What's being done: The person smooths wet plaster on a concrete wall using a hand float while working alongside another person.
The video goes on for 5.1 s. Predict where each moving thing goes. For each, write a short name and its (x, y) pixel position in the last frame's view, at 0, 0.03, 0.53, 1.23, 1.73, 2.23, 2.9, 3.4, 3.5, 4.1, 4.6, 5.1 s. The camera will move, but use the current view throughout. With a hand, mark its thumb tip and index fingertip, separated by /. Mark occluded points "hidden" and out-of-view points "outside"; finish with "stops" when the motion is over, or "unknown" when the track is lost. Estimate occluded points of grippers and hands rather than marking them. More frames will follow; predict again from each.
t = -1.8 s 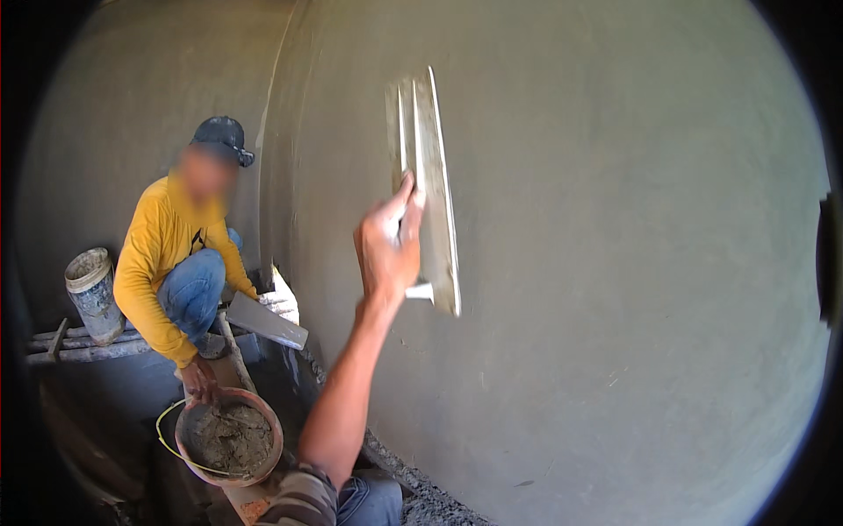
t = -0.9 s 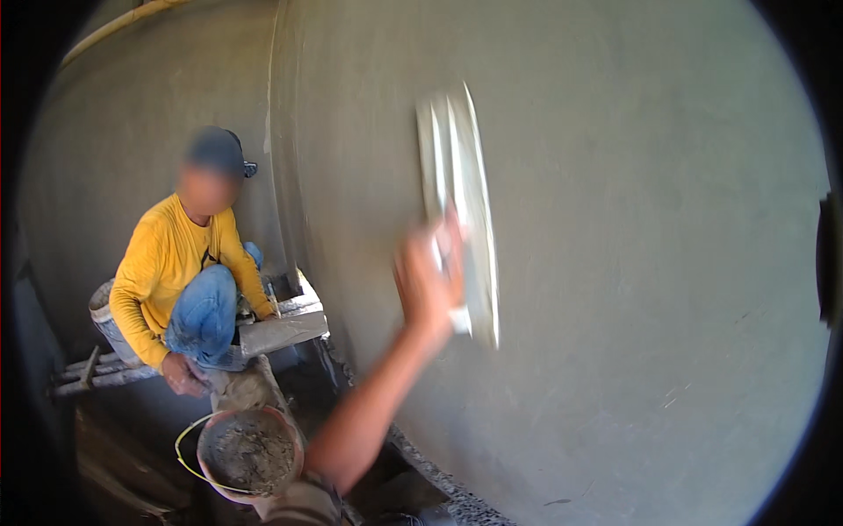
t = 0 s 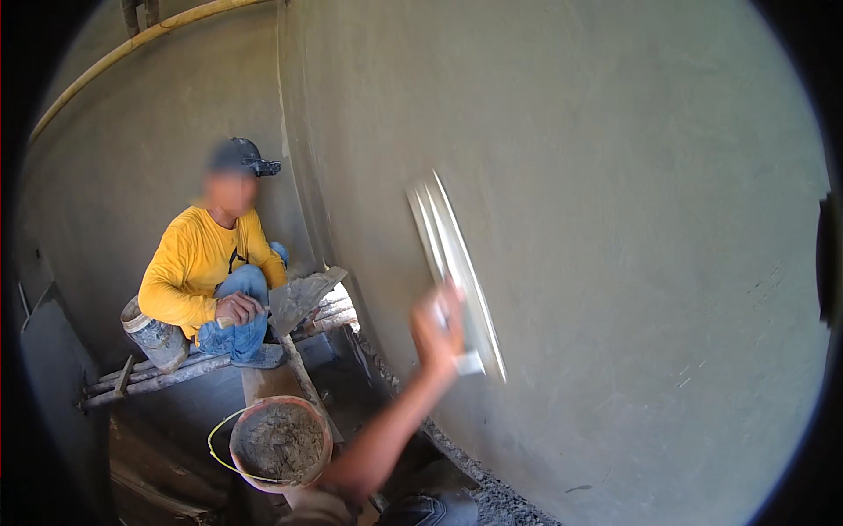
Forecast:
white rectangular plastering hand float: (457, 276) (465, 313) (490, 323) (419, 178) (486, 206) (505, 240) (485, 313) (507, 347) (521, 252) (432, 159) (424, 92) (555, 201)
left hand: (452, 283)/(454, 283) (455, 291)/(458, 290) (483, 316)/(483, 305) (418, 194)/(413, 210) (475, 205)/(468, 205) (499, 235)/(486, 230) (480, 321)/(485, 308) (496, 368)/(497, 354) (512, 270)/(503, 258) (423, 142)/(419, 171) (404, 75)/(401, 92) (549, 212)/(534, 215)
right hand: outside outside outside outside outside outside/(573, 525) outside/(575, 521) outside/(565, 520) outside/(570, 525) outside outside outside

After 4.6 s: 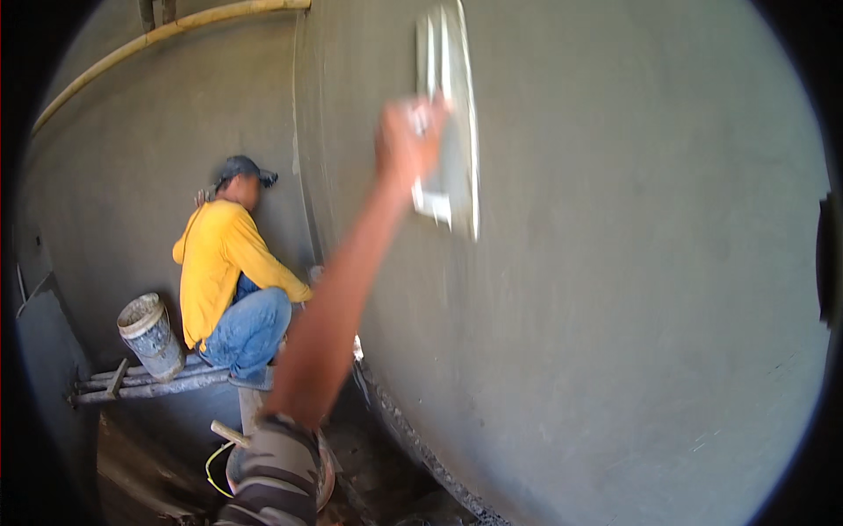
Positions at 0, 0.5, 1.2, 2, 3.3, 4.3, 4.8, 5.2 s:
white rectangular plastering hand float: (450, 118) (539, 189) (451, 101) (474, 74) (438, 76) (460, 130) (450, 152) (448, 104)
left hand: (439, 105)/(434, 117) (535, 195)/(526, 201) (443, 81)/(433, 110) (471, 53)/(461, 79) (436, 61)/(430, 75) (450, 114)/(441, 122) (440, 136)/(436, 153) (443, 87)/(435, 100)

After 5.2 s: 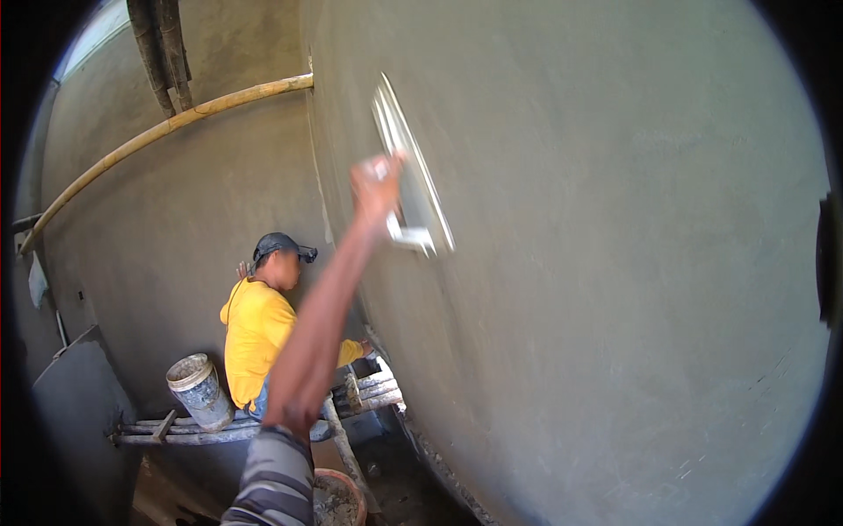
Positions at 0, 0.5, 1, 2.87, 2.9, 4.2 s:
white rectangular plastering hand float: (412, 168) (420, 165) (426, 157) (410, 141) (406, 136) (386, 58)
left hand: (402, 154)/(401, 166) (414, 156)/(415, 167) (416, 143)/(413, 169) outside outside outside/(531, 503)
right hand: outside outside outside (442, 177)/(409, 115) (434, 156)/(401, 96) (359, 55)/(373, 46)

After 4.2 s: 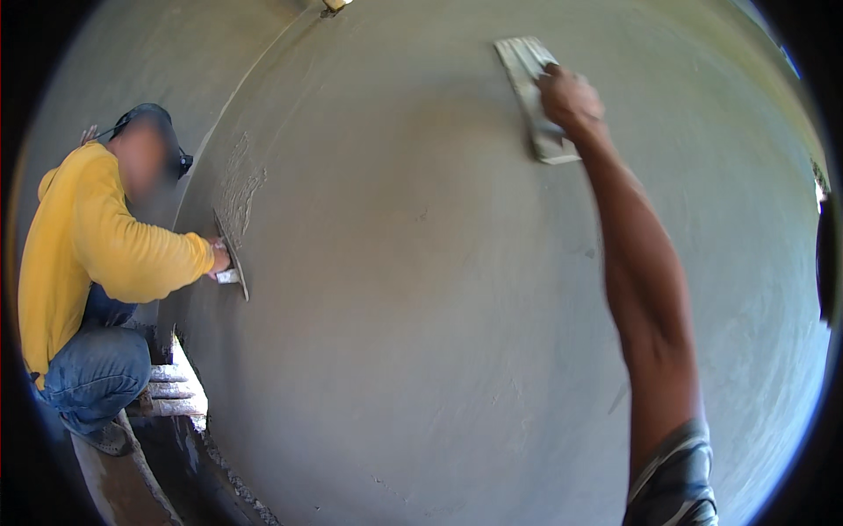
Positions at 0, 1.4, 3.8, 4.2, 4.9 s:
white rectangular plastering hand float: (543, 100) (486, 232) (512, 398) (533, 402) (503, 505)
right hand: (538, 72)/(541, 76) (482, 231)/(489, 225) (539, 436)/(535, 424) (544, 448)/(547, 433) outside/(502, 523)

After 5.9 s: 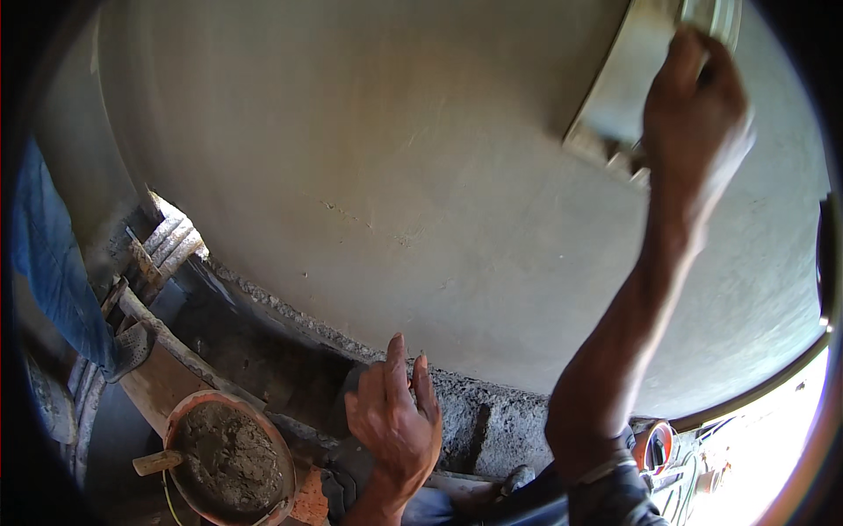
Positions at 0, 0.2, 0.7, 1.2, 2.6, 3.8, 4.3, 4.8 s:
white rectangular plastering hand float: (659, 59) (550, 213) (556, 232) (497, 263) (534, 285) (518, 248) (498, 229) (552, 185)
left hand: (421, 362)/(398, 339) (404, 358)/(380, 338) (435, 359)/(411, 336) (432, 360)/(403, 334) (447, 352)/(417, 327) (442, 350)/(415, 328) (439, 355)/(414, 334) (454, 369)/(427, 346)
right hand: (684, 36)/(680, 47) (528, 272)/(542, 243) (526, 289)/(546, 260) (477, 316)/(489, 284) (523, 312)/(537, 288) (518, 302)/(529, 272) (516, 282)/(520, 245) (561, 234)/(573, 190)

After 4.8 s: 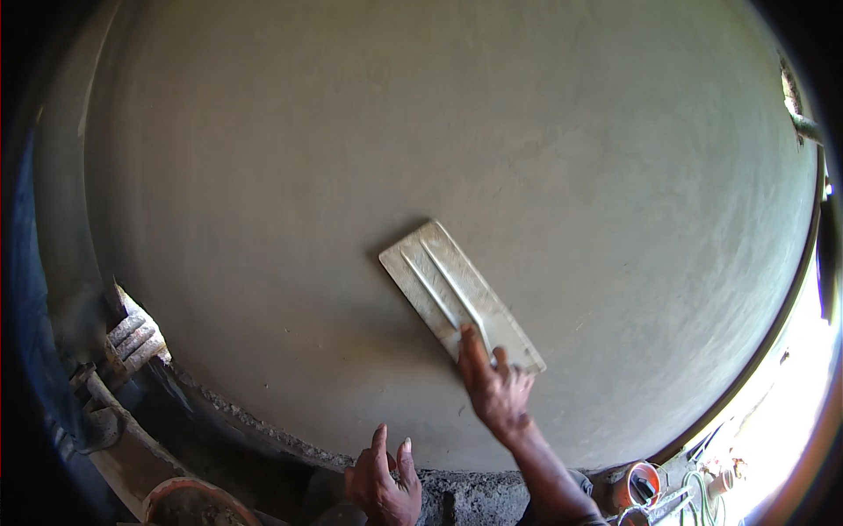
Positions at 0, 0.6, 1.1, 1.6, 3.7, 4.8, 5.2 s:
white rectangular plastering hand float: (461, 302) (561, 145) (443, 233) (725, 358) (730, 388) (569, 183) (551, 154)
left hand: (405, 444)/(381, 428) (418, 447)/(393, 429) (413, 445)/(390, 428) (461, 478)/(451, 463) outside/(497, 517) (489, 521)/(488, 515) (505, 508)/(505, 508)
right hand: (474, 336)/(476, 303) (560, 175)/(560, 168) (456, 287)/(451, 252) (712, 394)/(728, 379) (713, 420)/(726, 409) (579, 221)/(600, 187) (565, 180)/(580, 157)

